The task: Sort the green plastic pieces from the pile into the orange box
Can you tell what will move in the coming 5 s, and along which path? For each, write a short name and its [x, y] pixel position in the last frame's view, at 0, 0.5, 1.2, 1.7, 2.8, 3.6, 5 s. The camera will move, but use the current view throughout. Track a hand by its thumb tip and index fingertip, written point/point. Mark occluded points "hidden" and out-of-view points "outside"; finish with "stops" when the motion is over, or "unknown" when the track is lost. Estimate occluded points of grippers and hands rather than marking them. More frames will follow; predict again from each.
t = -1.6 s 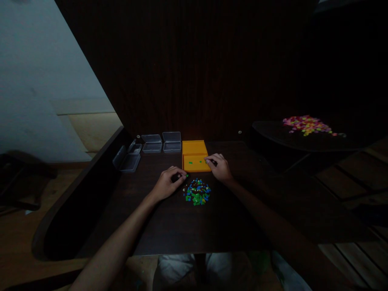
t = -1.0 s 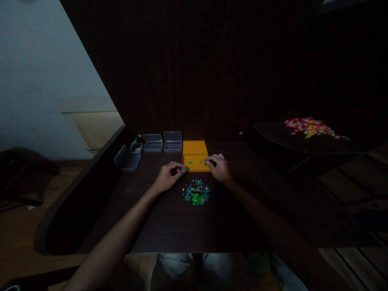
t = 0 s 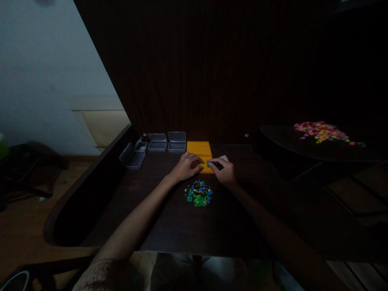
green rectangular plastic piece: [209, 164] [207, 163] [195, 160] stops
left hand: [202, 167]/[203, 164] [205, 164]/[206, 164] [193, 161]/[194, 159] [192, 164]/[192, 162] [191, 166]/[192, 163] [191, 166]/[192, 163] [187, 170]/[189, 170]
right hand: [210, 163]/[208, 163] [211, 163]/[208, 163] [203, 188]/[202, 186] [207, 170]/[205, 173] [208, 164]/[207, 165] stops

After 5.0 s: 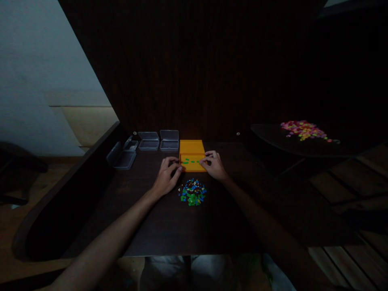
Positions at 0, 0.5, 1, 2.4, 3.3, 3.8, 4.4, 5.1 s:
left hand: [180, 169]/[182, 169] [183, 179]/[187, 177] [182, 187]/[186, 186] [180, 193]/[184, 194] [184, 192]/[186, 194] [185, 185]/[187, 186] [185, 183]/[185, 185] [184, 179]/[186, 179]
right hand: [200, 162]/[200, 164] [204, 166]/[202, 167] [196, 182]/[192, 183] [197, 176]/[196, 177] [204, 166]/[203, 168] [203, 164]/[202, 165] [204, 159]/[205, 159] [203, 162]/[200, 162]

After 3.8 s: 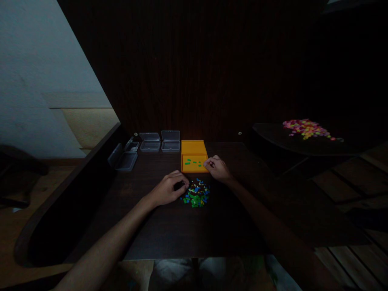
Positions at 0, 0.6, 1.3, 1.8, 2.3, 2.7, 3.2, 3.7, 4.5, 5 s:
small green plastic piece: hidden hidden [186, 177] [185, 176] [187, 180] [186, 174] [189, 164] stops
left hand: [188, 186]/[189, 188] [187, 185]/[188, 186] [186, 180]/[188, 180] [185, 177]/[187, 177] [186, 183]/[188, 183] [185, 174]/[185, 175] [187, 166]/[189, 162] [191, 166]/[194, 166] [188, 179]/[192, 180] [185, 202]/[195, 197]
right hand: [205, 165]/[204, 166] [206, 160]/[207, 159] [204, 162]/[202, 163] [206, 160]/[204, 160] [205, 161]/[202, 161] [206, 161]/[203, 160] [204, 164]/[202, 162] [204, 165]/[202, 161] [209, 166]/[206, 167] [207, 194]/[206, 194]

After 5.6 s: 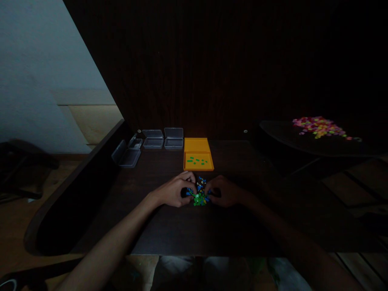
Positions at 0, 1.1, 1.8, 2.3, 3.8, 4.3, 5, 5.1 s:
left hand: [191, 198]/[196, 197] [193, 188]/[195, 189] [190, 173]/[192, 172] [190, 173]/[191, 171] [188, 172]/[190, 172] [188, 172]/[189, 172] [187, 170]/[187, 164] [186, 169]/[186, 163]
right hand: [211, 198]/[206, 198] [208, 176]/[208, 177] [207, 165]/[207, 166] [207, 165]/[206, 164] [202, 156]/[202, 156] [201, 157]/[198, 157] [192, 168]/[189, 167] [191, 168]/[189, 168]

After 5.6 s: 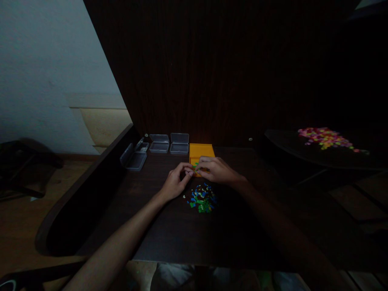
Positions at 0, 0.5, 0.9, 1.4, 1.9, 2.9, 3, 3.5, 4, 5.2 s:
left hand: [193, 174]/[192, 168] [193, 176]/[195, 172] [192, 176]/[195, 174] [191, 195]/[196, 195] [188, 206]/[192, 204] [191, 205]/[191, 204] [190, 205]/[191, 204] [187, 205]/[192, 205] [190, 207]/[194, 206] [192, 205]/[193, 205]
right hand: [199, 171]/[195, 172] [212, 162]/[209, 163] [214, 158]/[210, 159] [215, 187]/[213, 189] [204, 205]/[202, 206] [202, 205]/[202, 205] [202, 205]/[201, 205] [201, 205]/[200, 206] [200, 205]/[200, 205] [203, 168]/[201, 169]

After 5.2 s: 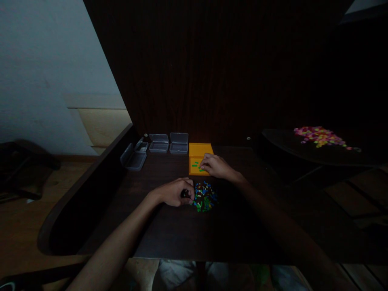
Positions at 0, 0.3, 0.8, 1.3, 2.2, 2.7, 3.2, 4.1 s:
green flat plastic piece: [192, 200] [191, 190] [187, 176] [192, 172] [195, 168] stops
left hand: [192, 203]/[193, 203] [191, 191]/[190, 191] [187, 175]/[187, 177] [190, 171]/[190, 171] [192, 169]/[193, 170] [188, 167]/[190, 166] [193, 207]/[196, 203] [194, 208]/[200, 207]
right hand: [202, 166]/[200, 168] [203, 176]/[201, 179] [192, 208]/[192, 200] [205, 172]/[205, 169] [213, 164]/[211, 162] [221, 173]/[217, 173] [215, 203]/[209, 202] [209, 202]/[206, 204]

